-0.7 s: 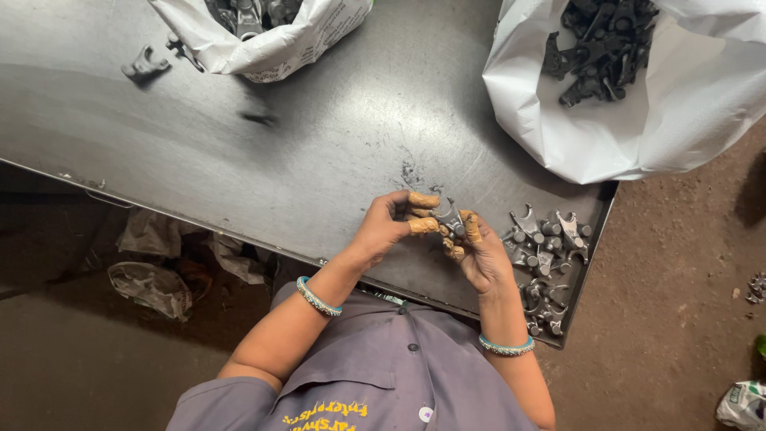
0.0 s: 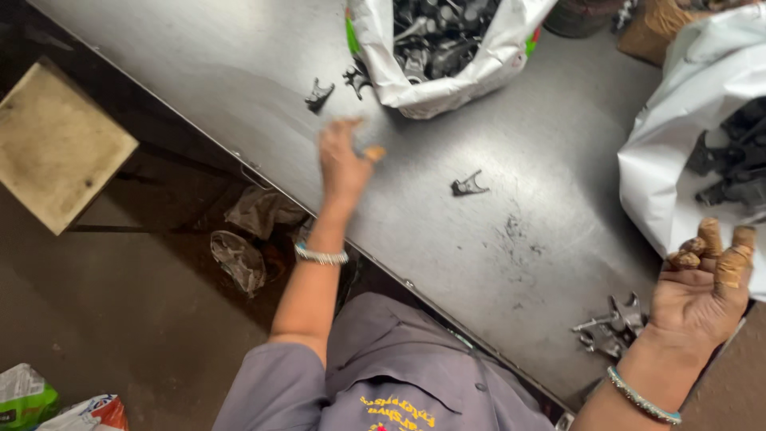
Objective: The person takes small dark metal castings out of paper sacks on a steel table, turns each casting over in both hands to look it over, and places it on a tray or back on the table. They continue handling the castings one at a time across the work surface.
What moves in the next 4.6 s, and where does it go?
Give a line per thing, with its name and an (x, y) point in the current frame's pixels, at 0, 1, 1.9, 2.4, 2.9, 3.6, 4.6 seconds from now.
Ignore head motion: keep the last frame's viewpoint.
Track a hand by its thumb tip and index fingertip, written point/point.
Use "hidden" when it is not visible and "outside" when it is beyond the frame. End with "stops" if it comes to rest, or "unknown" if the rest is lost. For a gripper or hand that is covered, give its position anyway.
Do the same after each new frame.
dark metal fork casting: (468, 184) (590, 274) hidden hidden hidden hidden hidden
dark metal fork casting: (357, 79) (456, 220) (523, 292) (522, 299) (551, 270) hidden hidden
dark metal fork casting: (318, 96) (444, 194) (500, 262) (506, 260) (513, 263) (522, 267) (547, 220)
left hand: (384, 154)/(365, 119) (444, 219)/(462, 202) (501, 276)/(500, 257) (497, 269)/(502, 252) (534, 272)/(538, 254) (516, 233)/(521, 220) (524, 213)/(527, 212)
right hand: (709, 240)/(708, 230) (562, 288)/(565, 263) (621, 303)/(620, 289) (528, 318)/(534, 298) (573, 284)/(561, 265) (657, 244)/(676, 224) (566, 230)/(554, 220)

